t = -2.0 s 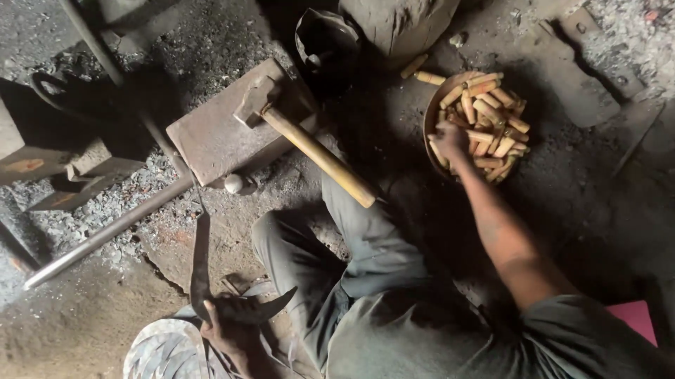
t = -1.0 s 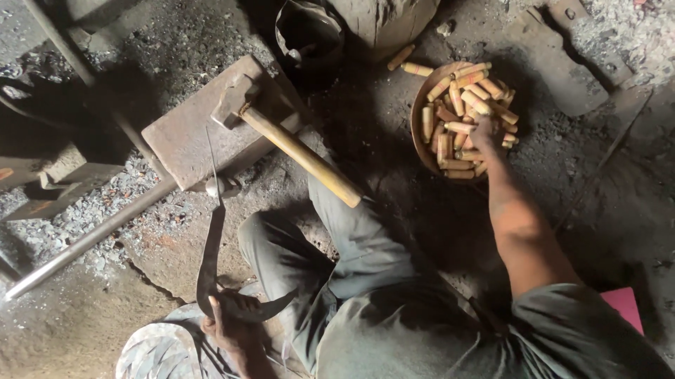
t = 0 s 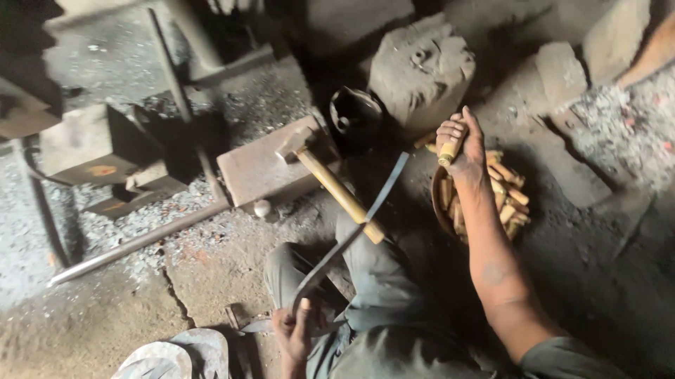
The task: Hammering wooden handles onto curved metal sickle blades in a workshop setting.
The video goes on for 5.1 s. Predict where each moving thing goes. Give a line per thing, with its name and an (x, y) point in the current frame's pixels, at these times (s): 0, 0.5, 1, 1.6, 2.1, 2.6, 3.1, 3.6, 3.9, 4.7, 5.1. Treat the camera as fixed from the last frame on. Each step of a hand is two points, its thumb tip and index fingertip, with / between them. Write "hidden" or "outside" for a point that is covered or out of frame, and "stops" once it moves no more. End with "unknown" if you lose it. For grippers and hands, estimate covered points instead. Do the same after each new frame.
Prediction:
curved metal sickle blade: (314, 278) (320, 280) (336, 276) (326, 278) (283, 238) hidden hidden hidden hidden hidden hidden
short wooden sickle handle: (450, 147) (432, 140) (413, 147) (387, 144) (290, 199) (241, 187) (263, 181) (267, 175) (269, 177) (251, 189) (258, 189)
hammer with wooden shaft: (330, 183) (330, 183) (330, 183) (330, 183) (330, 183) (341, 184) (338, 184) (375, 124) (359, 176) (365, 160) (338, 193)
left hand: (305, 303)/(316, 315) (319, 295)/(326, 310) (330, 303)/(330, 303) (325, 303)/(333, 311) (279, 252)/(272, 244) (250, 173)/(255, 178) (288, 173)/(278, 174) (291, 172)/(278, 186) (289, 168)/(283, 180) (263, 177)/(260, 191) (268, 179)/(267, 190)
right hand: (467, 109)/(460, 118) (450, 96)/(446, 110) (426, 95)/(424, 113) (398, 85)/(400, 108) (270, 186)/(286, 182) (308, 192)/(310, 168) (306, 151)/(299, 154) (325, 153)/(312, 129) (304, 192)/(315, 182) (305, 176)/(313, 166) (277, 195)/(287, 187)

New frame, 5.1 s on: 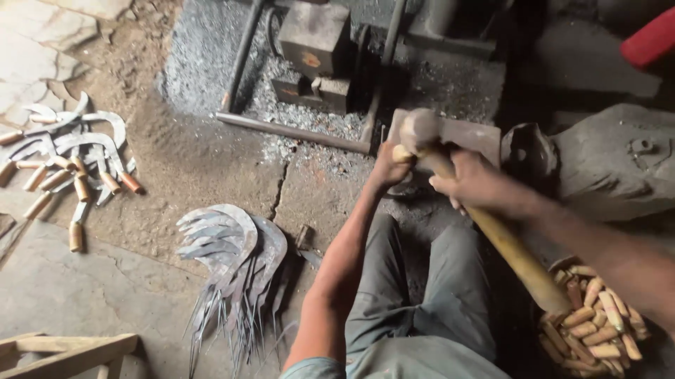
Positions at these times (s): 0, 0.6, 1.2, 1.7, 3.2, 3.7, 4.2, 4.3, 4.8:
curved metal sickle blade: hidden hidden hidden hidden (400, 228) (434, 249) (428, 259) (431, 260) (433, 272)
short wooden sickle handle: (402, 155) (400, 157) (398, 160) (396, 168) (434, 136) (436, 164) (425, 187) (427, 188) (435, 184)
hammer with wooden shaft: (477, 208) (479, 207) (480, 196) (545, 96) (518, 281) (537, 295) (559, 311) (563, 311) (566, 317)
left hand: (418, 153)/(408, 161) (417, 156)/(409, 162) (421, 160)/(411, 166) (420, 167)/(413, 174) (429, 112)/(445, 124) (430, 153)/(424, 167) (426, 184)/(416, 194) (428, 187)/(420, 195) (435, 184)/(428, 192)
right hand: (443, 173)/(454, 172) (438, 168)/(451, 168) (448, 166)/(450, 158) (471, 143)/(471, 136) (493, 281)/(507, 267) (510, 286)/(523, 286) (542, 297)/(554, 306) (550, 296)/(563, 306) (533, 310)/(545, 310)

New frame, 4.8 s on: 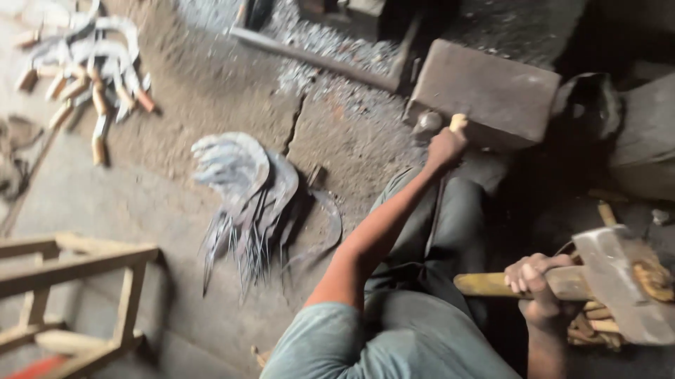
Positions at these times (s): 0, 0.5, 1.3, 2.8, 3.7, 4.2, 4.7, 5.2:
curved metal sickle blade: (435, 219) (429, 210) (429, 210) (429, 210) (425, 216) (421, 220) (410, 206) hidden
short wooden sickle handle: (457, 125) (448, 134) (448, 134) (448, 134) (451, 120) (433, 120) (452, 93) (426, 89)
hammer with wooden shaft: (564, 283) (554, 270) (522, 240) (495, 210) (481, 153) (486, 179) (581, 207) outside
small dark metal tool: (317, 177) (310, 163) (353, 126) (359, 63) hidden hidden hidden hidden
left hand: (460, 126)/(452, 135) (322, 162)/(314, 157) (354, 117)/(352, 109) (368, 58)/(371, 49) (449, 124)/(439, 133) (425, 121)/(424, 131) (447, 81)/(440, 105) (435, 81)/(436, 81)
right hand: (529, 271)/(542, 273) (526, 260)/(539, 264) (488, 239)/(496, 240) (472, 207)/(477, 212) (470, 138)/(481, 144) (469, 171)/(478, 175) (536, 207)/(542, 212) outside

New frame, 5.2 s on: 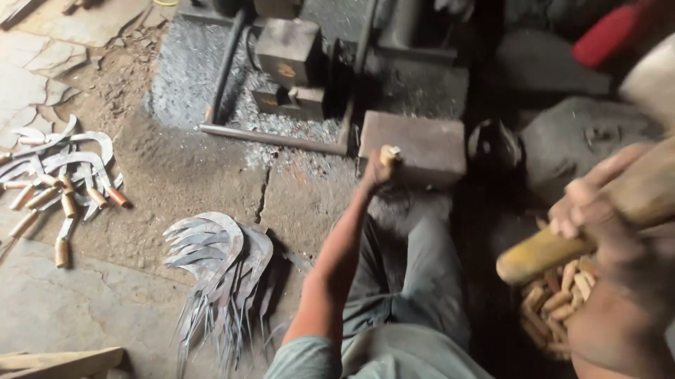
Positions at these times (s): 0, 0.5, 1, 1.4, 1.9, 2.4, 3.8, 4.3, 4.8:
curved metal sickle blade: hidden hidden hidden (361, 209) (371, 248) (365, 246) (371, 263) (369, 259) (368, 241)
short wooden sickle handle: (389, 156) (370, 151) (353, 151) (360, 144) (393, 164) (385, 163) (391, 170) (391, 168) (399, 167)
hammer with wooden shaft: (617, 205) (462, 187) (436, 203) (464, 195) (524, 63) (439, 165) (448, 209) (450, 206) (474, 128)
left hand: (395, 153)/(395, 152) (388, 150)/(384, 152) (382, 154)/(377, 154) (377, 151)/(370, 149) (396, 173)/(392, 190) (389, 172)/(390, 191) (400, 187)/(386, 197) (383, 211)/(378, 224) (391, 203)/(387, 222)
right hand: (569, 186)/(594, 168) (431, 180)/(439, 179) (409, 193)/(420, 186) (446, 176)/(452, 181) (496, 52)/(508, 59) (419, 150)/(423, 154) (432, 197)/(437, 199) (436, 190)/(438, 190) (455, 131)/(454, 146)

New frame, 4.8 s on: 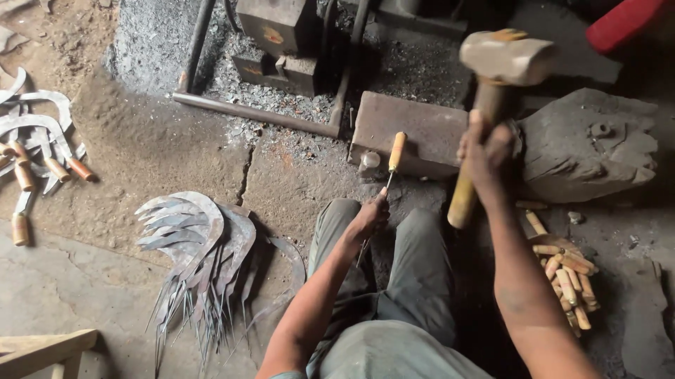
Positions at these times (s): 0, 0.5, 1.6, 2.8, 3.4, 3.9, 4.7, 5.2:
curved metal sickle blade: (366, 242) (371, 237) (337, 201) hidden (380, 240) (374, 248) (370, 239) (378, 238)
short wooden sickle handle: (397, 152) (397, 146) (417, 157) (355, 155) (398, 148) (399, 153) (393, 144) (386, 140)
hammer with wooden shaft: (485, 116) (458, 156) (447, 194) (466, 241) (540, 153) (439, 181) (436, 183) (447, 180)
left hand: (384, 187)/(379, 207) (388, 185)/(380, 205) (401, 169)/(393, 154) (377, 149)/(370, 146) (394, 155)/(392, 166) (396, 163)/(400, 182) (391, 153)/(397, 171) (376, 145)/(387, 164)
right hand: (464, 118)/(461, 133) (446, 139)/(451, 156) (452, 162)/(440, 175) (425, 204)/(434, 204) (518, 131)/(518, 141) (417, 151)/(422, 154) (418, 157)/(424, 166) (397, 197)/(404, 195)

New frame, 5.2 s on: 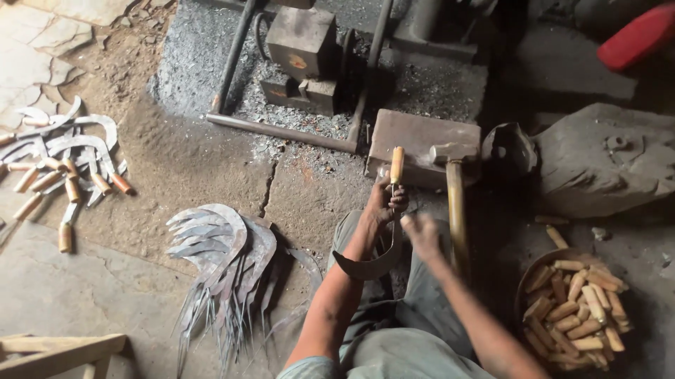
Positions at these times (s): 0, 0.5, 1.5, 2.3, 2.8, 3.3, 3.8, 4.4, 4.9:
curved metal sickle blade: (388, 259) (397, 249) (383, 252) (390, 239) (385, 247) (362, 198) (421, 139) (420, 156) (427, 160)
short wooden sickle handle: (397, 164) (403, 154) (405, 159) (408, 150) (393, 144) (429, 203) (411, 226) (409, 251) (410, 255)
hammer with wooden shaft: (456, 205) (456, 205) (440, 191) (447, 155) (453, 203) (459, 203) (459, 203) (458, 205) (602, 138)
left hand: (388, 169)/(398, 187) (369, 217)/(402, 214) (401, 209)/(407, 225) (397, 203)/(397, 219) (384, 204)/(374, 212) (361, 200)/(354, 194) (401, 203)/(401, 212) (413, 210)/(417, 228) (416, 213)/(421, 234)
right hand: (406, 218)/(414, 217) (430, 218)/(436, 219) (431, 202)/(440, 199) (442, 162)/(452, 161) (440, 201)/(445, 203) (416, 219)/(423, 192) (408, 215)/(410, 214) (450, 198)/(447, 197) (514, 161)/(527, 149)

